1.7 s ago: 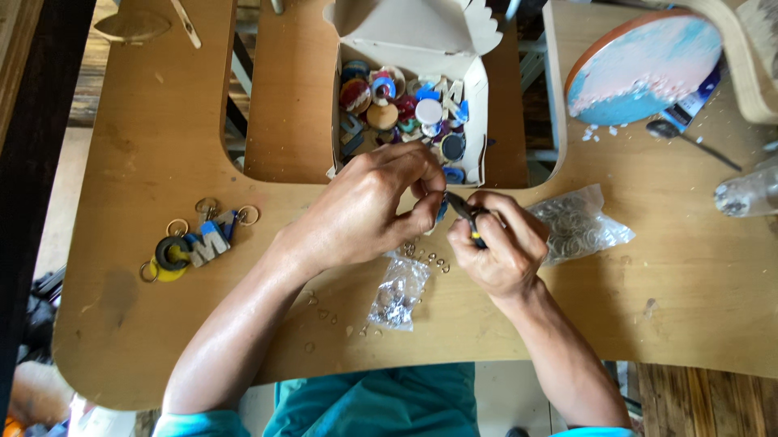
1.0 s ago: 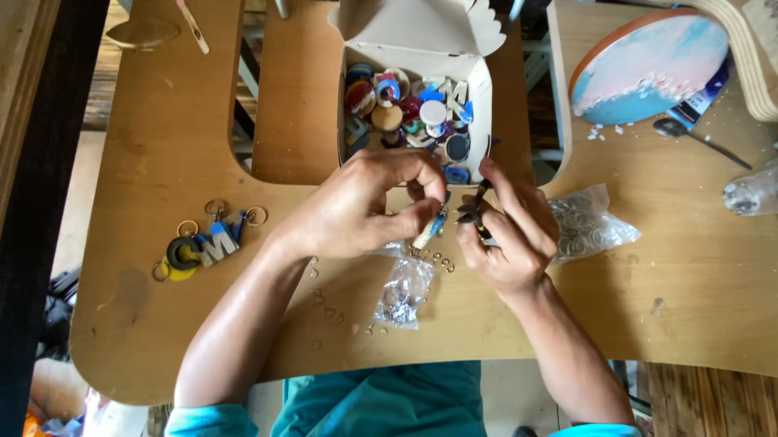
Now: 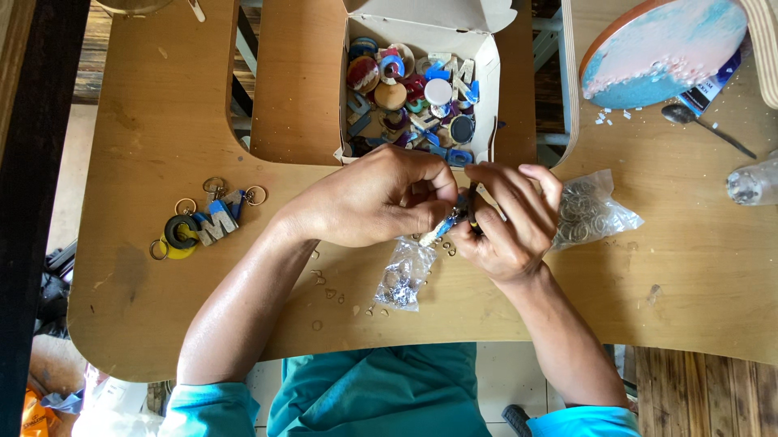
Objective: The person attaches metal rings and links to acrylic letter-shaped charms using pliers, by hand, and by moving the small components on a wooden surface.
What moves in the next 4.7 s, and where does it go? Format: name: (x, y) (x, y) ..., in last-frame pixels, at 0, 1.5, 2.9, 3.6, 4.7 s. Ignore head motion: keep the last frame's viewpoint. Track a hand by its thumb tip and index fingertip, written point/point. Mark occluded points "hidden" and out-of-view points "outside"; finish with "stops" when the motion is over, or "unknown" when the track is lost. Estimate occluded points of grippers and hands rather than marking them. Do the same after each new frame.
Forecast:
black and yellow pliers: (469, 206) (452, 199) (526, 149) (534, 148) (635, 117)
blue and cream letter N keychain: (439, 229) (191, 227) (197, 236) stops
blue letter F charm: (359, 113) (359, 113) hidden hidden (519, 184)
left hand: (433, 210)/(437, 217) (159, 212)/(191, 201) (379, 109)/(378, 101) (374, 101)/(371, 74) (531, 187)/(548, 190)
right hand: (470, 199)/(470, 204) (443, 198)/(444, 205) (509, 158)/(501, 161) (510, 157)/(504, 165) (608, 124)/(591, 131)

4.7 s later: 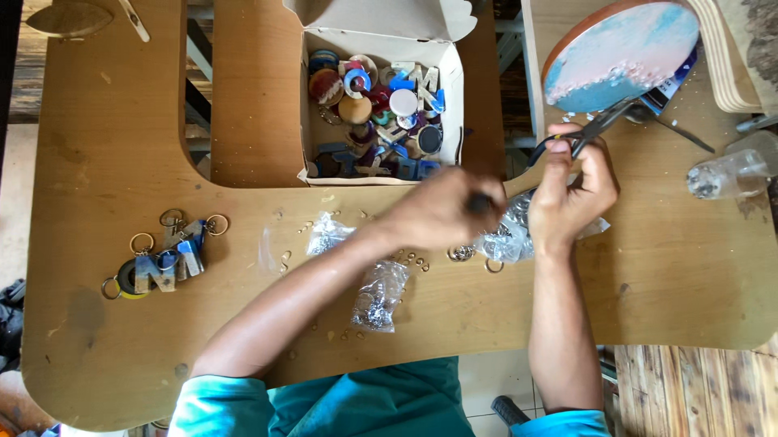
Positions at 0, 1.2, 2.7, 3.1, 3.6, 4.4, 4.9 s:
black and yellow pliers: (588, 131) (571, 136) (566, 166) (501, 208) (503, 210) (481, 212) (469, 218)
blue letter F charm: (479, 204) hidden (453, 224) (423, 203) (399, 214) stops
metal key ring with chain: hidden hidden (474, 246) (453, 239) (425, 244) (438, 220) (432, 223)
left hand: (494, 203)/(510, 205) (459, 236)/(467, 244) (469, 244)/(473, 239) (461, 233)/(463, 227) (419, 243)/(424, 237) (427, 224)/(430, 219) (423, 225)/(425, 221)
right hand: (564, 138)/(548, 145) (546, 147)/(531, 152) (525, 175)/(521, 176) (465, 235)/(479, 221) (457, 227)/(465, 214) (444, 223)/(472, 235) (437, 227)/(467, 239)

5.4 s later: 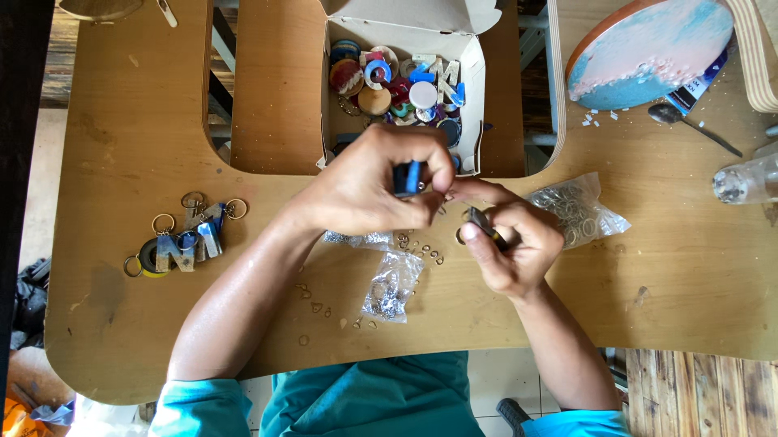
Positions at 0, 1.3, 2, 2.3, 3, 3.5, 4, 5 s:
black and yellow pliers: (484, 226) (468, 216) (463, 219) (453, 215) (464, 213) (477, 214) (447, 249) (462, 212)
blue letter F charm: (410, 177) (419, 183) (405, 188) (395, 193) (404, 192) (409, 183) (426, 209) (413, 206)
metal key ring with chain: (442, 198) (461, 196) hidden hidden hidden (442, 203) (408, 248) (435, 209)
left hand: (437, 206)/(442, 199) (459, 202)/(449, 195) (443, 201)/(440, 198) (424, 194)/(429, 195) (439, 191)/(433, 200) (425, 201)/(437, 183) (431, 239)/(452, 196) (424, 229)/(432, 206)
right hand: (465, 224)/(482, 238) (458, 204)/(456, 229) (457, 207)/(469, 238) (450, 208)/(464, 234) (471, 207)/(477, 231) (469, 209)/(488, 231) (437, 239)/(460, 257) (458, 213)/(472, 232)

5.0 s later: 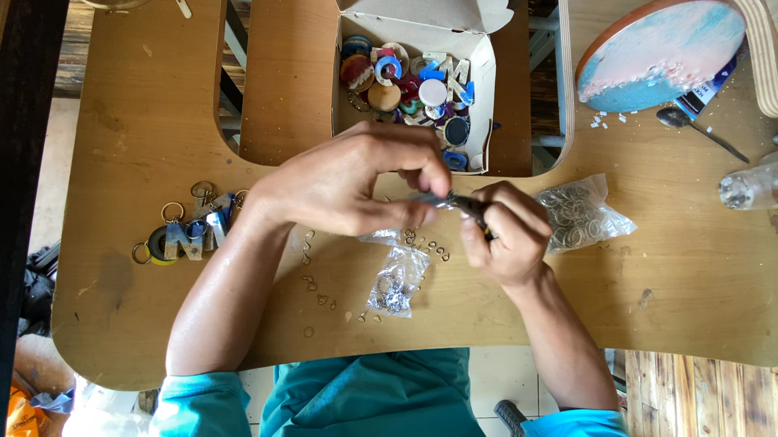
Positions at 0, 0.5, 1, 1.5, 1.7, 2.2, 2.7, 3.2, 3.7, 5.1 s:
black and yellow pliers: (470, 209) (469, 205) (471, 201) (472, 198) (472, 200) (473, 207) (470, 212) (470, 193) (468, 191) (536, 162)
blue letter F charm: (425, 199) (437, 195) (443, 197) (453, 193) (453, 195) (454, 209) (453, 217) (274, 232) (198, 225) (176, 202)
metal key ring with chain: (445, 204) (441, 191) hidden hidden hidden hidden hidden hidden (191, 199) hidden
left hand: (436, 222)/(444, 200) (437, 191)/(442, 183) (438, 192)/(441, 187) (450, 188)/(451, 181) (453, 186)/(451, 180) (454, 191)/(455, 188) (450, 201)/(452, 197) (266, 221)/(270, 215) (168, 228)/(183, 219) (367, 135)/(371, 127)
right hand: (467, 210)/(480, 229) (470, 202)/(483, 222) (467, 194)/(469, 211) (466, 193)/(470, 209) (465, 194)/(469, 210) (470, 200)/(475, 223) (466, 196)/(469, 220) (455, 193)/(448, 203) (456, 192)/(453, 204) (520, 160)/(503, 159)

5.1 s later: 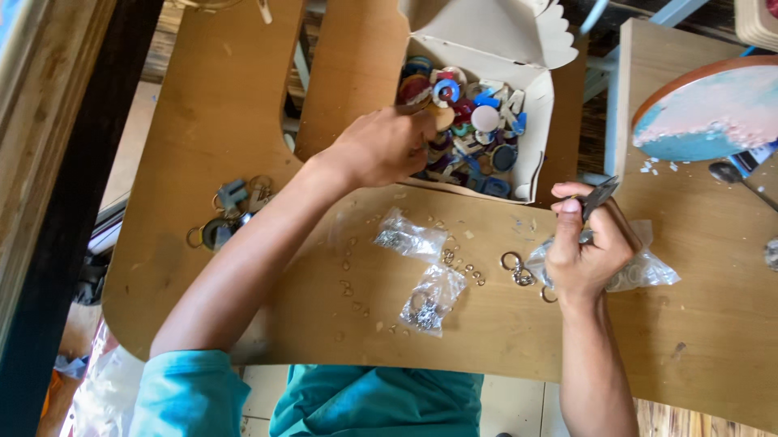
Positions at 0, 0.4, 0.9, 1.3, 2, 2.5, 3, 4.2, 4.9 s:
black and yellow pliers: (592, 200) (606, 195) (603, 198) (635, 204) (700, 187) (690, 187) (563, 211) (548, 224) (531, 234)
white round charm: (485, 118) (485, 118) (486, 122) hidden hidden hidden (527, 230) hidden (490, 199)
metal key ring with chain: (511, 261) (511, 261) (511, 261) (511, 261) hidden hidden (518, 249) (497, 233) (499, 232)
left hand: (421, 151)/(425, 143) (485, 134)/(487, 102) (474, 133)/(480, 108) (497, 143)/(503, 120) (496, 257)/(516, 261) (494, 252)/(522, 266) (519, 249)/(536, 249) (501, 242)/(505, 235) (504, 226)/(506, 222)
right hand: (576, 196)/(557, 193) (587, 193)/(567, 189) (582, 195)/(560, 203) (616, 198)/(585, 205) (677, 189)/(649, 187) (666, 188)/(636, 188) (530, 237)/(525, 232) (506, 237)/(511, 232) (523, 234)/(511, 226)

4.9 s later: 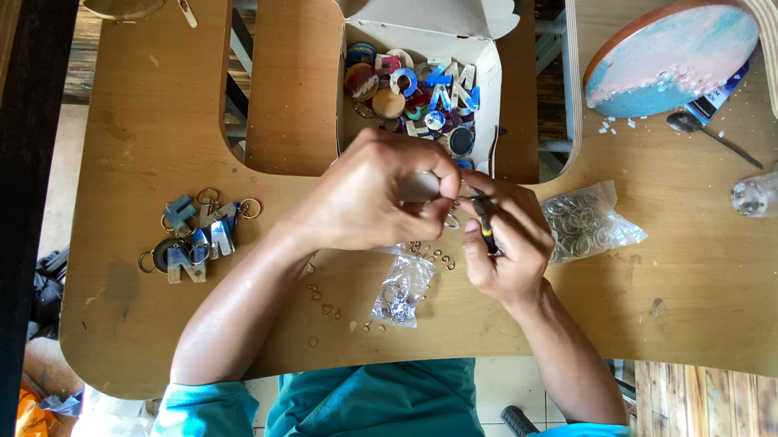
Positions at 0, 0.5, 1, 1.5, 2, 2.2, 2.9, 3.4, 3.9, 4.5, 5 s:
black and yellow pliers: (481, 215) (472, 216) (470, 221) (471, 231) (488, 233) (487, 240) (479, 245) (473, 244) (466, 244) (467, 242) (466, 233)
white round charm: (421, 186) (415, 188) (412, 187) (412, 195) (420, 191) (431, 191) (429, 219) (425, 217) (416, 217) (415, 216) (417, 204)
metal key ring with chain: (451, 216) (453, 205) (448, 204) (447, 213) (455, 220) (448, 233) (447, 242) (440, 241) (435, 238) (441, 229) (438, 226)
left hand: (447, 211)/(448, 207) (430, 205)/(441, 205) (425, 207)/(435, 207) (425, 212)/(429, 219) (436, 217)/(445, 201) (424, 207)/(446, 192) (425, 230)/(452, 224) (413, 226)/(448, 227) (405, 227)/(439, 231) (419, 235)/(440, 228) (426, 225)/(435, 211)
right hand: (472, 215)/(461, 209) (468, 222)/(457, 215) (473, 230)/(468, 231) (482, 243)/(482, 248) (491, 241)/(502, 250) (490, 246)/(500, 252) (475, 256)/(477, 252) (471, 261)/(470, 254) (467, 256)/(456, 259) (470, 260)/(458, 265) (479, 259)/(465, 266)

